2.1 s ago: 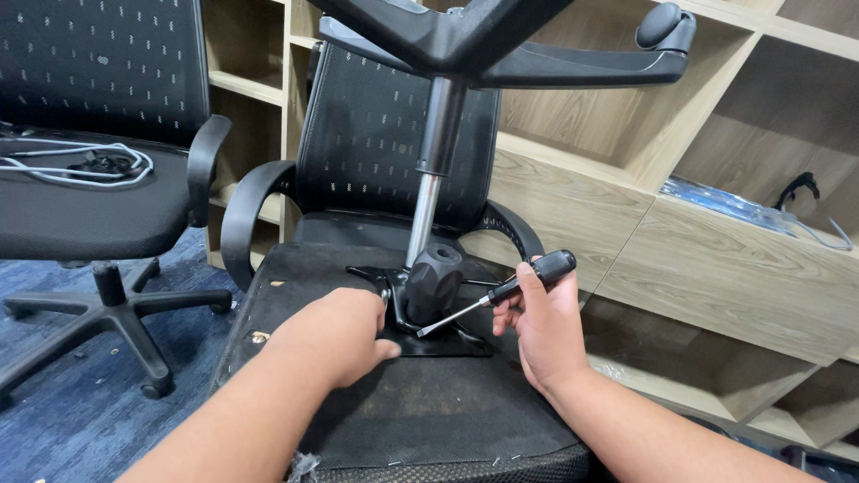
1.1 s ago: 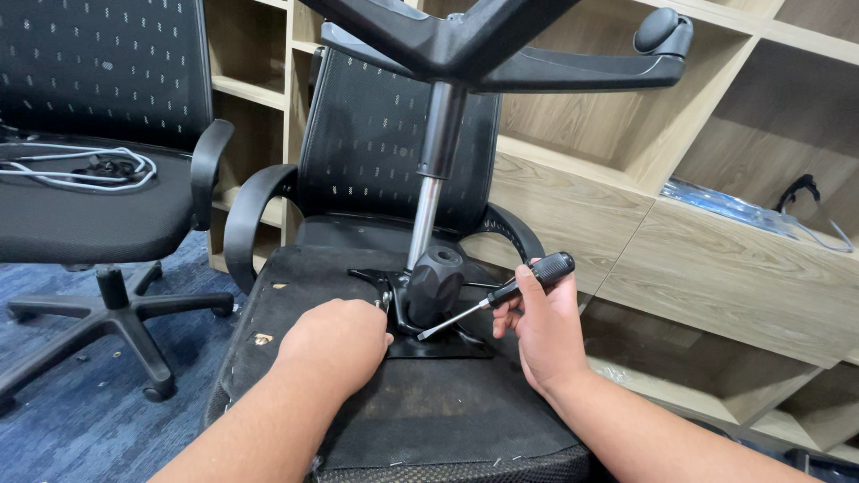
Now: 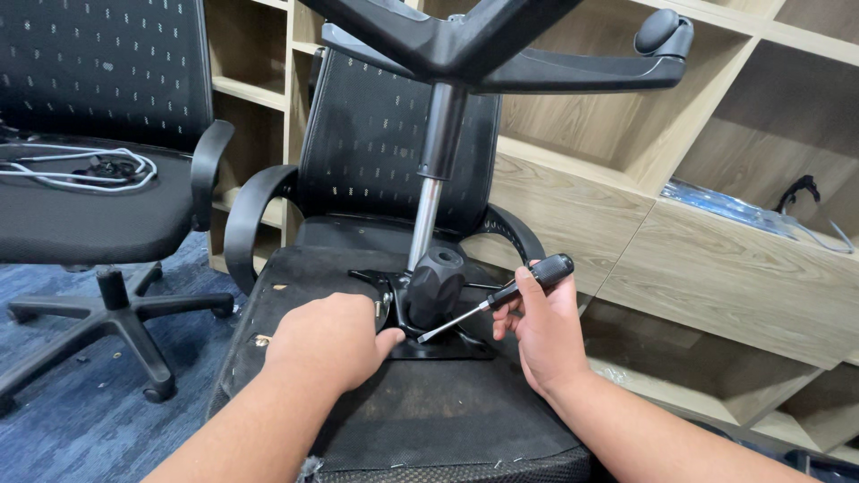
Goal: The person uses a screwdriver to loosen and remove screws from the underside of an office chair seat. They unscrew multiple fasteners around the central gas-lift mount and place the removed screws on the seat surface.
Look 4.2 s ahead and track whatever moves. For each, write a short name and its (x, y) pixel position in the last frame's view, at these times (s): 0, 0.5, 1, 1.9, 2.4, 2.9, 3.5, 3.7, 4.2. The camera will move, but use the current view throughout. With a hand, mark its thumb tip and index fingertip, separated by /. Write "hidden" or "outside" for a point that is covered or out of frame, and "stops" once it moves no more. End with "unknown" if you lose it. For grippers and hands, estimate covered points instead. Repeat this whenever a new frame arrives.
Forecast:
small brass-colored screw: hidden hidden hidden hidden (383, 334) (390, 338) (397, 343) (397, 348) (390, 361)
left hand: (394, 341)/(358, 338) (380, 348)/(362, 348) (394, 341)/(361, 340) (387, 337)/(364, 340) (396, 355)/(382, 331) (375, 347)/(377, 340) (386, 357)/(386, 350) stops

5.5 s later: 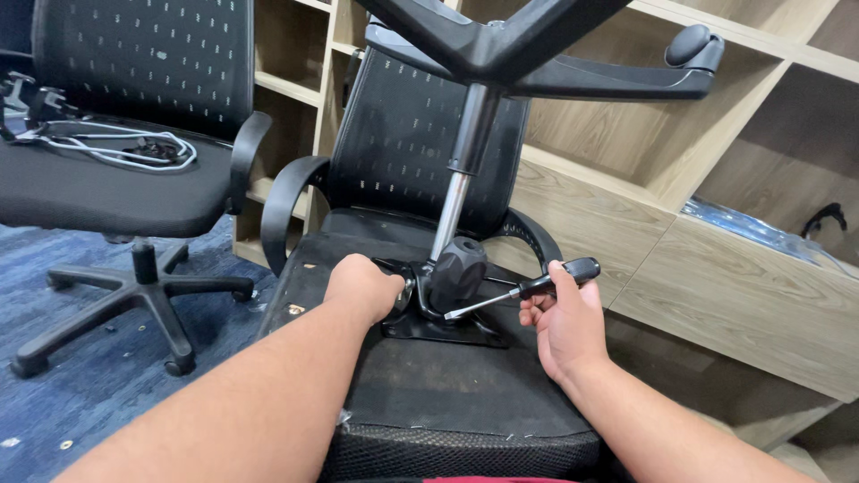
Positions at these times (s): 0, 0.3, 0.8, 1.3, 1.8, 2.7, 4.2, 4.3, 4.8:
black-handled screwdriver: (532, 287) (535, 289) (562, 283) (552, 304) (556, 308) (562, 315) (649, 301) stops
left hand: (400, 282)/(378, 292) (397, 293)/(379, 295) (411, 287)/(410, 276) (341, 285)/(302, 280) (320, 280)/(304, 300) (308, 278)/(296, 296) (480, 372)/(451, 374) stops
right hand: (557, 266)/(556, 270) (561, 267)/(559, 272) (581, 271)/(604, 276) (539, 325)/(547, 314) (547, 345)/(555, 327) (552, 347)/(562, 333) (666, 294)/(700, 261) (665, 294)/(697, 260) (663, 295)/(692, 260)

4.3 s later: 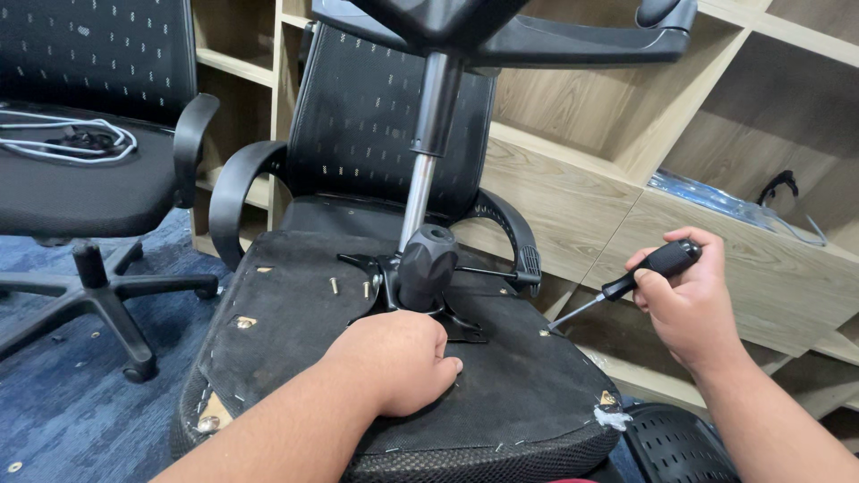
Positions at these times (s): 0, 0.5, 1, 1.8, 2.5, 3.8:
black-handled screwdriver: (625, 283) (624, 283) (607, 269) (594, 260) (594, 263) (569, 251)
left hand: (455, 370)/(426, 375) (456, 370)/(427, 375) (454, 370)/(425, 376) (452, 363)/(425, 367) (452, 365)/(427, 369) (483, 358)/(463, 348)
right hand: (643, 276)/(673, 239) (641, 276)/(668, 239) (613, 256)/(639, 213) (591, 225)/(609, 208) (595, 225)/(612, 204) (561, 206)/(569, 196)

